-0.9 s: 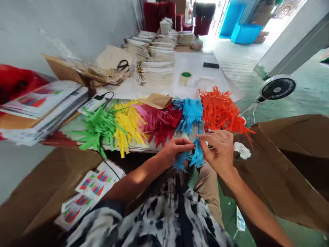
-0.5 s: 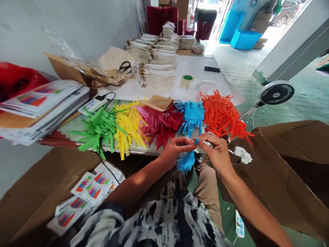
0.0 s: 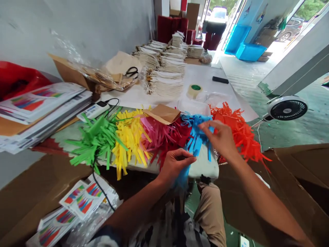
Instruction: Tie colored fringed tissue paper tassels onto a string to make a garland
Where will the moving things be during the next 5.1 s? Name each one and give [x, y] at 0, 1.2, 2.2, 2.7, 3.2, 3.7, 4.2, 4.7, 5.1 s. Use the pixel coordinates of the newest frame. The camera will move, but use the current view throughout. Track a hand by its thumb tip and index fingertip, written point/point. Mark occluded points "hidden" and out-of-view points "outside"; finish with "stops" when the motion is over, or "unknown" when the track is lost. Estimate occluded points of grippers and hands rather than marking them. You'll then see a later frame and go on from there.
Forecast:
blue tissue paper tassel: [182, 176] [180, 169] [198, 204] [202, 202] [206, 205] [210, 203] [218, 207] [250, 153] [246, 131]
left hand: [199, 160]/[193, 159] [193, 169]/[189, 170] [218, 220]/[218, 222] [220, 218]/[222, 218] [227, 220]/[230, 224] [231, 217]/[233, 221] [233, 219]/[227, 226] [223, 187]/[221, 188] [206, 156]/[204, 159]
right hand: [200, 125]/[198, 127] [200, 165]/[198, 166] [223, 220]/[220, 216] [230, 219]/[229, 219] [236, 225]/[235, 221] [235, 224]/[234, 210] [258, 214]/[257, 215] [296, 147]/[281, 145] [229, 139]/[225, 134]

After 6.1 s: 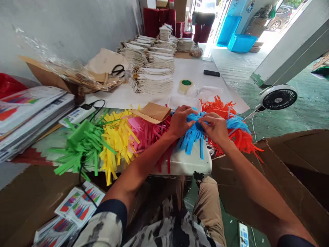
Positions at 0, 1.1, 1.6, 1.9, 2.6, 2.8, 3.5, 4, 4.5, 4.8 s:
blue fringed tissue paper: [195, 123] [234, 167] [235, 244] [209, 180] [208, 170] [207, 170] [203, 165] [206, 164] [209, 166] [200, 166]
left hand: [194, 120]/[197, 115] [226, 157]/[216, 156] [239, 228]/[227, 192] [193, 159]/[193, 147] [208, 192]/[211, 177] [200, 181]/[203, 178] [191, 161]/[187, 162] [207, 181]/[212, 172] [204, 184]/[207, 175] [181, 165]/[177, 167]
right hand: [199, 120]/[197, 121] [262, 175]/[254, 175] [255, 216]/[251, 210] [221, 169]/[228, 170] [216, 191]/[209, 177] [219, 182]/[213, 179] [212, 163]/[217, 168] [212, 161]/[217, 164] [219, 182]/[211, 171] [217, 175]/[213, 173]

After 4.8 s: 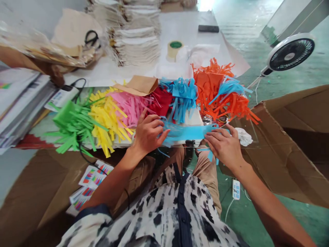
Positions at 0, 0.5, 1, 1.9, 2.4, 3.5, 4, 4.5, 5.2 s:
blue fringed tissue paper: [189, 133] [196, 135] [194, 134] [192, 133] [199, 134] [195, 132] [193, 131] [195, 133] [197, 132]
left hand: [170, 133]/[166, 136] [191, 141]/[193, 138] [183, 131]/[179, 132] [184, 127]/[184, 126] [192, 149]/[197, 137] [191, 133]/[191, 134] [185, 128]/[181, 130] [190, 135]/[192, 134] [191, 132]/[190, 133]
right hand: [206, 140]/[203, 139] [203, 143]/[202, 141] [206, 133]/[208, 136] [204, 140]/[196, 136] [217, 141]/[215, 139] [200, 136]/[198, 134] [203, 132]/[205, 133] [203, 133]/[198, 132] [202, 134]/[202, 132]

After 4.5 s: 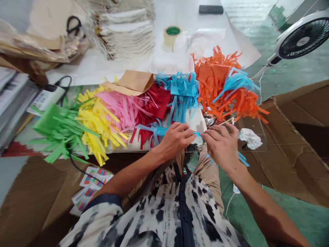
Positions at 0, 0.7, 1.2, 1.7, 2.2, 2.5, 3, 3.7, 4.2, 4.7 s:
blue fringed tissue paper: [198, 137] [200, 134] [197, 133] [197, 133] [191, 149] [193, 159] [187, 191] [187, 177] [174, 161] [158, 143]
left hand: [192, 138]/[194, 137] [193, 135]/[192, 136] [191, 131]/[186, 131] [190, 140]/[194, 134] [186, 157]/[189, 155] [196, 165]/[197, 157] [200, 193]/[197, 177] [198, 172]/[189, 162] [180, 141]/[178, 137] [166, 119]/[166, 124]
right hand: [207, 136]/[202, 135] [206, 137]/[206, 135] [205, 133]/[208, 134] [208, 137]/[202, 134] [197, 156]/[190, 150] [206, 162]/[196, 159] [211, 172]/[199, 175] [198, 158]/[195, 159] [182, 100]/[181, 104] [177, 73]/[176, 71]

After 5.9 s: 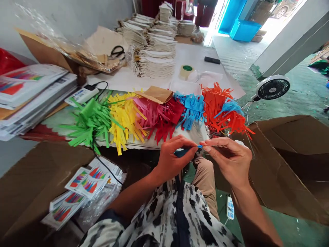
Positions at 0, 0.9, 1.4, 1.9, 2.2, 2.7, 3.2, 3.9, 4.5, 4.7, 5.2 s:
blue fringed tissue paper: [186, 151] [196, 154] [201, 158] [212, 142] [250, 89] [230, 103] stops
left hand: [198, 148]/[198, 150] [210, 154]/[204, 155] [216, 160]/[211, 171] [213, 145]/[214, 144] [189, 135]/[189, 136] [176, 118]/[175, 120] [174, 116]/[173, 117] [173, 121]/[172, 122] [172, 119]/[171, 120] [163, 115]/[164, 113] [162, 109]/[162, 106]
right hand: [204, 148]/[206, 144] [212, 151]/[212, 150] [219, 157]/[217, 162] [236, 125]/[229, 127] [232, 101]/[229, 92] [206, 114]/[202, 108] [187, 120]/[187, 121] [239, 146]/[238, 146] [175, 119]/[172, 117] [174, 113]/[174, 115] [168, 100]/[167, 102]

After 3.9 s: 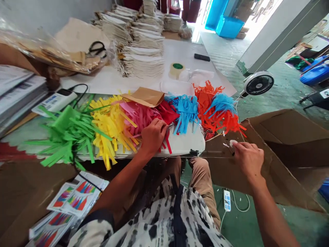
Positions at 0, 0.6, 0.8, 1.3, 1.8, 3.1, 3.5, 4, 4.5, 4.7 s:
red fringed tissue paper: [167, 115] [165, 117] [161, 117] [158, 112] [170, 95] [210, 160] [210, 157] [218, 160] [203, 143] [210, 142]
left hand: [168, 125]/[166, 126] [166, 124]/[166, 124] [157, 121]/[157, 118] [155, 114]/[154, 111] [166, 124]/[157, 120] [215, 163]/[199, 157] [213, 138]/[203, 132] [222, 169]/[223, 139] [188, 131]/[193, 127] [200, 147]/[211, 143]
right hand: [236, 146]/[234, 146] [169, 124]/[166, 121] [168, 118]/[168, 119] [160, 104]/[160, 106] [186, 57]/[186, 59] [235, 164]/[216, 157] [235, 170]/[253, 159] [227, 159]/[221, 152] [217, 146]/[214, 142] [212, 141]/[210, 139]

